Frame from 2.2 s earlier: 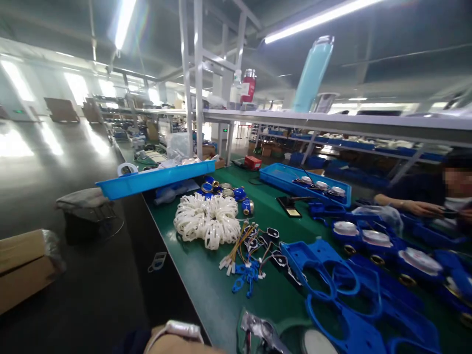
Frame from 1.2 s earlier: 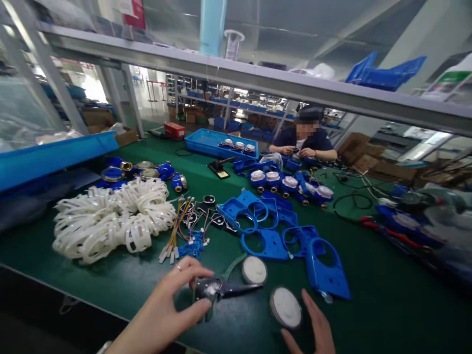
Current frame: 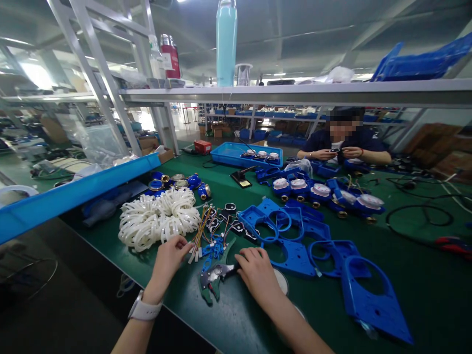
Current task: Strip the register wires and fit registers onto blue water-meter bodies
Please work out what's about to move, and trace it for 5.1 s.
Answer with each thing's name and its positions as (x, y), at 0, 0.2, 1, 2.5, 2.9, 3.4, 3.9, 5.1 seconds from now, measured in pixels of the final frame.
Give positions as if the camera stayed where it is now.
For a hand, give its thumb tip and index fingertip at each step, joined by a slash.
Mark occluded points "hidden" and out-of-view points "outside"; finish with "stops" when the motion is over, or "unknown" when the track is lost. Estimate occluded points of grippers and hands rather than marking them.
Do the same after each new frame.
round white meter register: (299, 314) (299, 314) (293, 321) (286, 331) (288, 334) (257, 336) (215, 347) (268, 323)
orange wire with white connectors: (199, 233) (201, 236) outside outside outside (323, 351) outside outside
left hand: (194, 243)/(187, 249) (205, 255)/(200, 258) (296, 351)/(284, 304) (287, 353)/(288, 328) outside/(292, 330) (253, 324)/(253, 311) (222, 331)/(222, 317) (271, 349)/(288, 337)
right hand: (241, 267)/(236, 260) (232, 273)/(227, 259) (315, 328)/(311, 325) (298, 345)/(300, 327) (302, 351)/(299, 334) (272, 344)/(266, 318) (241, 273)/(226, 255) unknown

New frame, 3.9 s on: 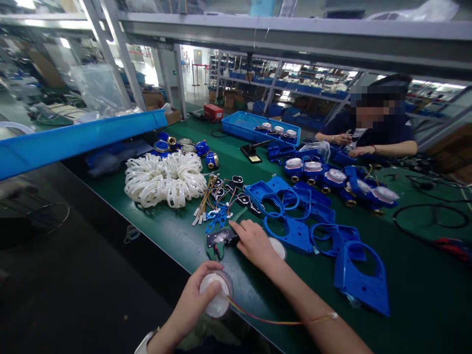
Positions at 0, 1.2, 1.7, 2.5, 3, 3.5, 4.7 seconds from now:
green and black wire stripper: (226, 237) hidden hidden (331, 281) (308, 279) (316, 284) (316, 284)
round white meter register: (216, 293) (263, 282) (264, 281) (264, 282) (264, 289) (270, 311) (388, 341)
orange wire with white connectors: (277, 322) (272, 334) (274, 336) (275, 339) (233, 336) outside hidden
left hand: (222, 282)/(222, 271) (261, 300)/(279, 294) (261, 300)/(274, 275) (261, 300)/(272, 273) (269, 319)/(267, 263) (283, 348)/(272, 285) (244, 249)/(240, 228)

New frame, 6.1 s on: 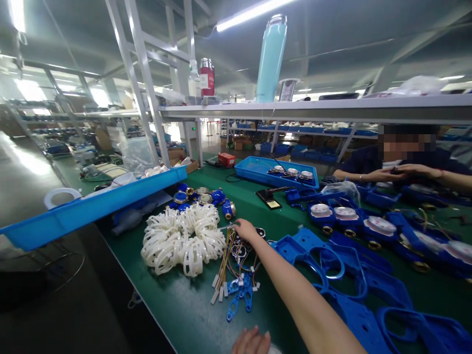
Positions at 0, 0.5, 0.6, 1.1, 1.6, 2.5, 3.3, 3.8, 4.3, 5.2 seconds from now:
orange wire with white connectors: (229, 251) (258, 244) (277, 264) outside outside outside outside outside outside outside
right hand: (233, 224)/(235, 224) (278, 219)/(274, 213) (307, 242)/(304, 231) outside outside outside outside outside outside outside

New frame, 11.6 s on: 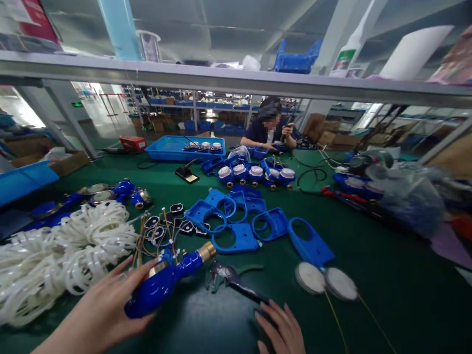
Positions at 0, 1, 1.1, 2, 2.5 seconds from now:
round white meter register: (310, 278) (310, 286) (302, 283) (198, 319) (193, 318)
orange wire with white connectors: (336, 320) hidden hidden (215, 252) (221, 255)
blue water-meter body with brass ends: (166, 280) (192, 319) (203, 313) (196, 330) (192, 331)
left hand: (151, 306)/(158, 261) (200, 344)/(190, 285) (209, 340)/(195, 285) outside/(202, 291) (190, 352)/(207, 286)
right hand: (270, 335)/(261, 314) (305, 282)/(303, 254) (293, 283)/(298, 250) (222, 312)/(212, 293) (218, 299)/(203, 282)

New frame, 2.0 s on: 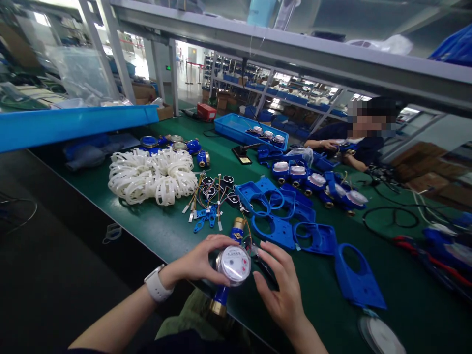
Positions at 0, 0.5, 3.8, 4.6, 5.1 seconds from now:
blue water-meter body with brass ends: (150, 143) (150, 143) (150, 143) (157, 137) (163, 127)
left hand: (230, 290)/(239, 248) (224, 280)/(247, 247) (131, 145)/(125, 139) (153, 145)/(154, 135) (166, 142)/(158, 125)
right hand: (258, 271)/(258, 252) (262, 260)/(257, 239) unknown

